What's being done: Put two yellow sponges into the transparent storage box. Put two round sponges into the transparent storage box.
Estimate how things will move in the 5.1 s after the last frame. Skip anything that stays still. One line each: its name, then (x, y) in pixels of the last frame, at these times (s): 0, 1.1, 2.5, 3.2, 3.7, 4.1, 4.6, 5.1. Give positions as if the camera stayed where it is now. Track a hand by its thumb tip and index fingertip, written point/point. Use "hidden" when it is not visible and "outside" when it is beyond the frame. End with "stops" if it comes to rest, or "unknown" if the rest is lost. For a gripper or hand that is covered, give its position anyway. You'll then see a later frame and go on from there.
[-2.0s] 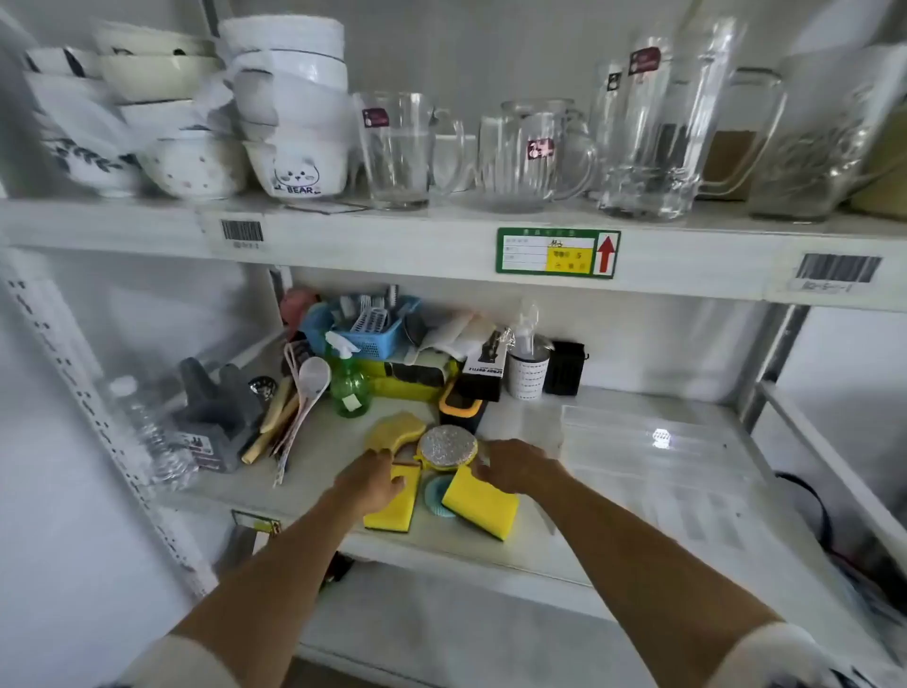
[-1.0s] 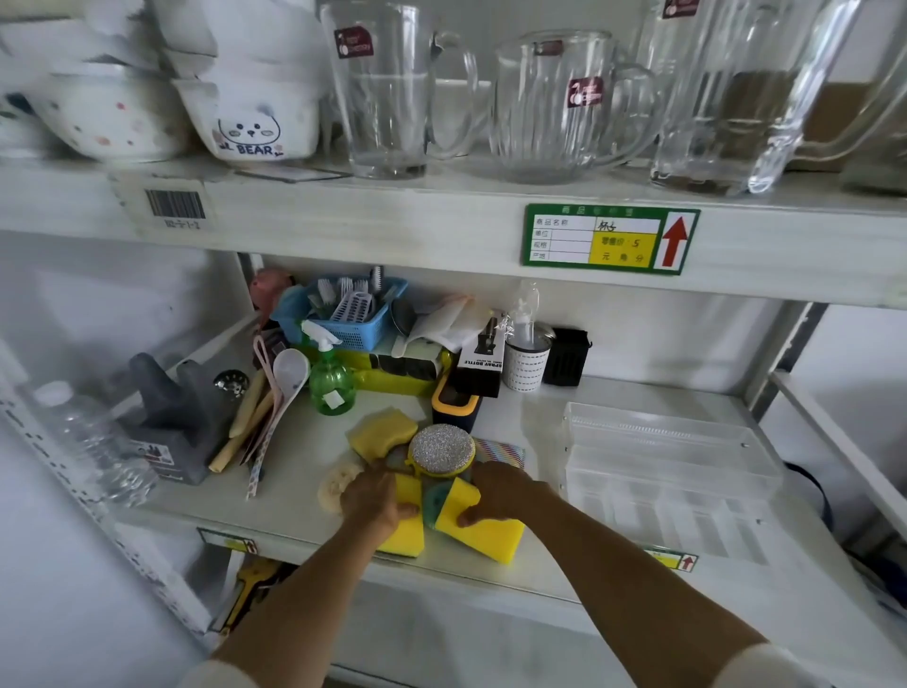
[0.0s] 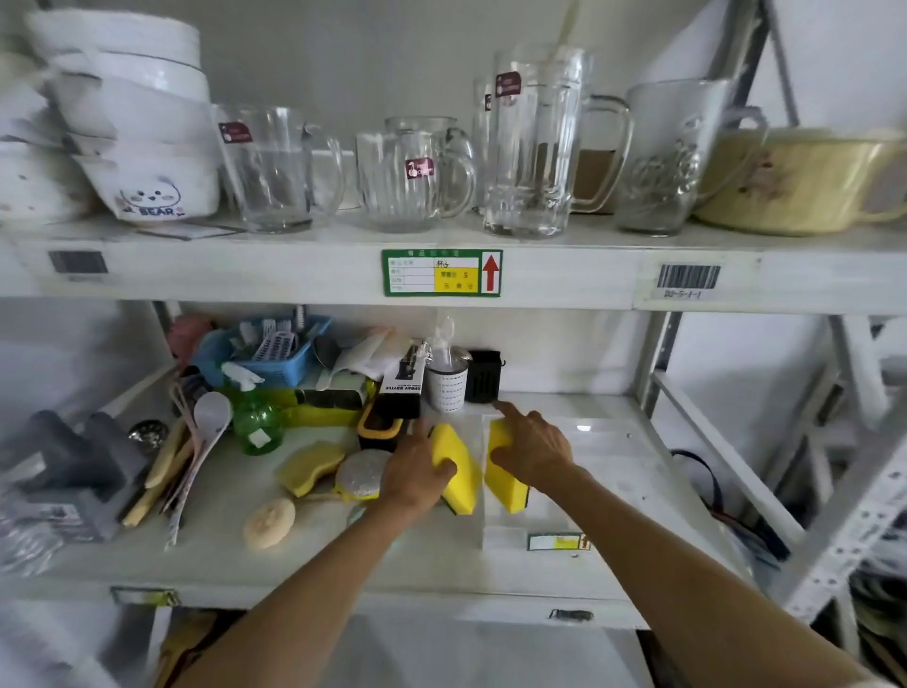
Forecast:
yellow rectangular sponge with green backing: (453, 468) (502, 499) (495, 503) stops
yellow rectangular sponge with green backing: (505, 468) (515, 501) stops
beige round sponge: (269, 523) (269, 523) (273, 522) (297, 474) (467, 430) (547, 455) (542, 481) (536, 507)
teal round sponge: (360, 516) (360, 516) (367, 525) (376, 483) (515, 435) (596, 468) (584, 494) hidden
left hand: (453, 462)/(426, 421) (503, 516)/(494, 472) (265, 510)/(243, 506) (310, 473)/(279, 459) (460, 426)/(452, 408) (548, 445)/(538, 431) (535, 480)/(532, 463) (542, 455)/(523, 463)
right hand: (497, 452)/(497, 402) (517, 474)/(517, 473) (367, 518)/(386, 502) (369, 479)/(388, 459) (520, 427)/(528, 415) (602, 460)/(607, 450) (592, 498)/(594, 478) (571, 472)/(580, 478)

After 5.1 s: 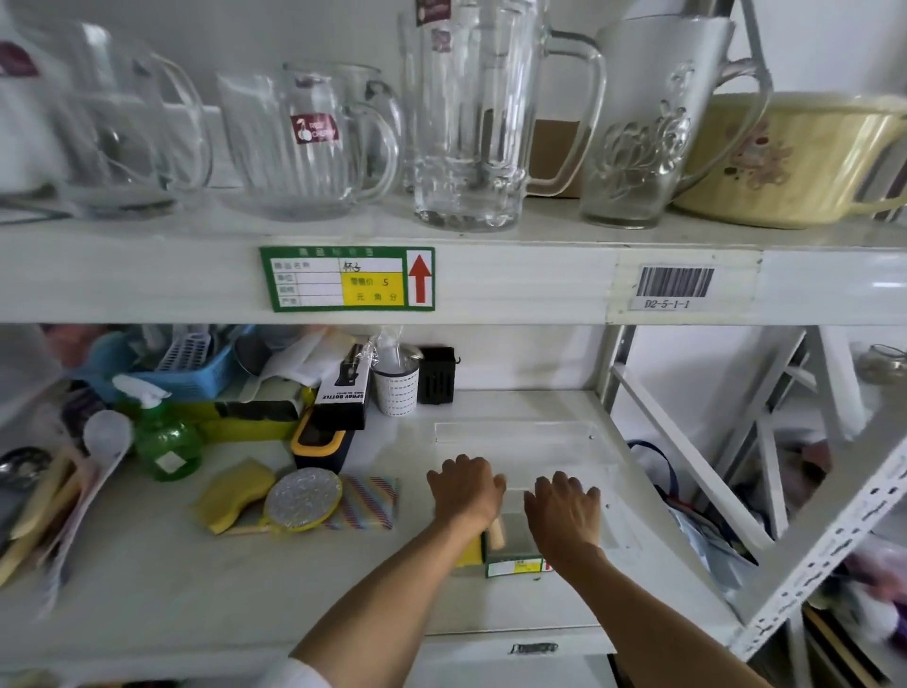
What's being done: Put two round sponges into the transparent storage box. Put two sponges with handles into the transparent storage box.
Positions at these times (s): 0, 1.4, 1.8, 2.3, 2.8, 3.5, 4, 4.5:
wavy yellow sponge: (234, 494) (234, 494) (230, 482) (231, 489) (232, 455) (500, 430) (596, 480) (604, 511)
round silver and yellow scrubber sponge: (303, 498) (303, 498) (301, 500) (296, 500) (307, 460) (543, 414) (570, 425) (566, 435)
left hand: (500, 471)/(480, 479) (230, 495)/(216, 474) (264, 495)/(256, 491) (240, 508)/(196, 505) (248, 469)/(212, 473) (476, 438)/(466, 441) (576, 480)/(561, 461) (601, 491)/(576, 481)
right hand: (533, 487)/(542, 492) (309, 490)/(337, 477) (305, 490)/(337, 479) (301, 501)/(334, 476) (314, 450)/(336, 437) (558, 416)/(568, 402) (594, 423)/(588, 406) (589, 428)/(583, 410)

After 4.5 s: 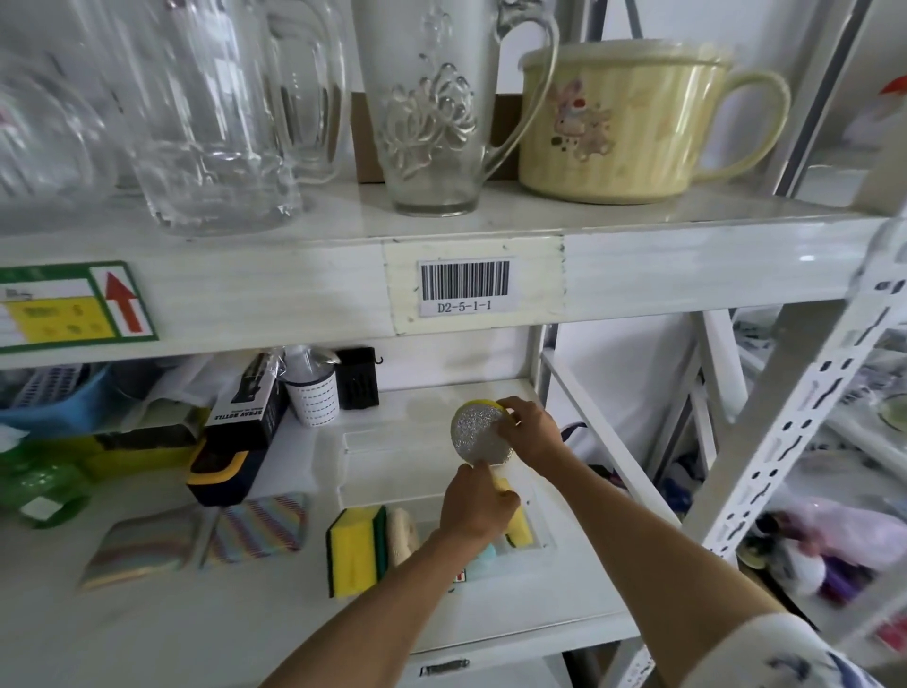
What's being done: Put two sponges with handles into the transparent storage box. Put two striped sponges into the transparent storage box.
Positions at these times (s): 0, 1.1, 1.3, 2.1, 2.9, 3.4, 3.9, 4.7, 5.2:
rainbow striped sponge: (143, 546) (143, 546) (143, 546) (159, 541) (137, 533) (254, 404) (377, 410) (395, 426) (380, 429)
rainbow striped sponge: (256, 529) (256, 529) (256, 529) (220, 534) (198, 522) (256, 454) (375, 446) (388, 456) (377, 458)
left hand: (508, 493)/(487, 482) (358, 450)/(361, 450) (244, 483)/(250, 484) (140, 559)/(142, 517) (120, 535)/(107, 530) (220, 418)/(221, 398) (352, 415)/(368, 396) (382, 424)/(389, 416) (358, 429)/(369, 417)
right hand: (501, 425)/(497, 405) (388, 414)/(383, 407) (303, 453)/(299, 442) (245, 539)/(256, 499) (227, 518)/(235, 498) (294, 449)/(296, 428) (397, 430)/(394, 413) (415, 441)/(411, 420) (390, 456)/(390, 441)

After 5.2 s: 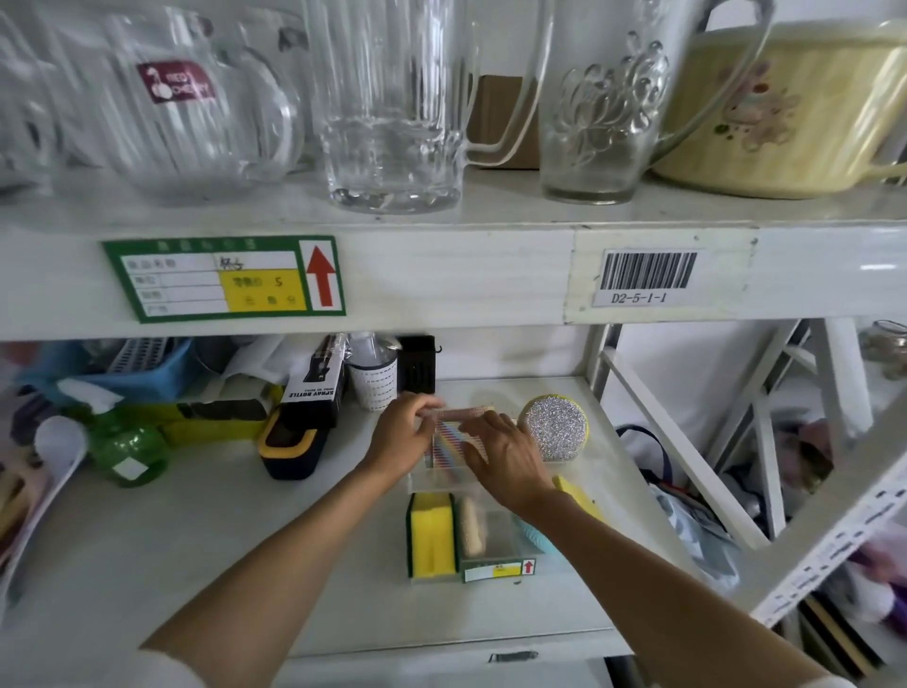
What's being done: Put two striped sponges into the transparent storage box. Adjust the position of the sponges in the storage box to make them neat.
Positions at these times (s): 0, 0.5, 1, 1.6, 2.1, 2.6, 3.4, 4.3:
yellow rectangular sponge with green backing: (421, 535) (421, 535) (423, 523) (420, 524) (425, 555) (440, 518) stops
yellow rectangular sponge with green backing: (444, 535) (444, 535) (446, 523) (442, 525) (446, 555) (460, 516) stops
beige round sponge: (471, 526) (471, 526) (471, 526) (471, 526) (471, 526) (472, 545) (479, 543) (477, 527)
wavy yellow sponge: (577, 498) (577, 498) (577, 498) (577, 498) (577, 498) (577, 498) (570, 515) (589, 514)
rainbow striped sponge: (452, 445) (476, 448) stops
left hand: (433, 416)/(443, 405) (428, 590)/(417, 491) (430, 551)/(419, 477) (431, 542)/(418, 476) (455, 477)/(464, 453) (476, 528)/(480, 519) (501, 486)/(518, 471) (555, 511)/(552, 473)
right hand: (465, 445)/(463, 430) (443, 592)/(442, 488) (445, 549)/(445, 471) (447, 535)/(450, 457) (533, 463)/(530, 460) (530, 522)/(518, 512) (571, 460)/(563, 455) (615, 500)/(600, 491)

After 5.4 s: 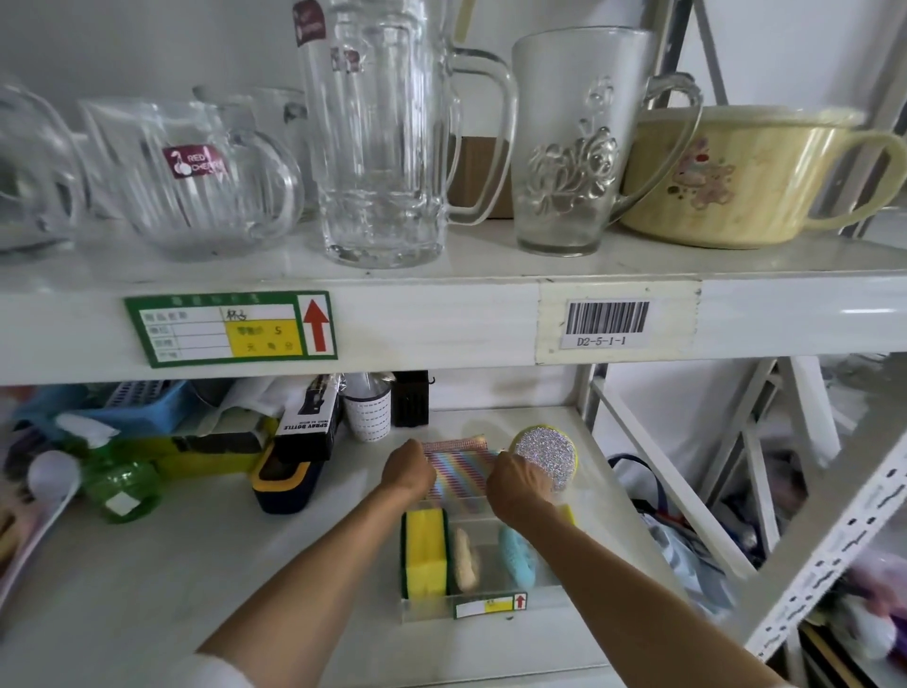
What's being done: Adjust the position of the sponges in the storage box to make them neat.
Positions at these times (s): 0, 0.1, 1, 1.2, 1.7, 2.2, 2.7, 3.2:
left hand: (427, 463)/(423, 465) (425, 464)/(421, 462) (504, 461)/(507, 435) (522, 471)/(522, 446) (510, 458)/(504, 436) (386, 499)/(394, 515) (390, 517)/(402, 537) (377, 517)/(388, 538)
right hand: (508, 470)/(504, 472) (505, 467)/(502, 467) (582, 463)/(580, 447) (579, 469)/(573, 451) (582, 470)/(575, 446) (601, 494)/(602, 506) (586, 512)/(581, 495) (570, 518)/(564, 495)

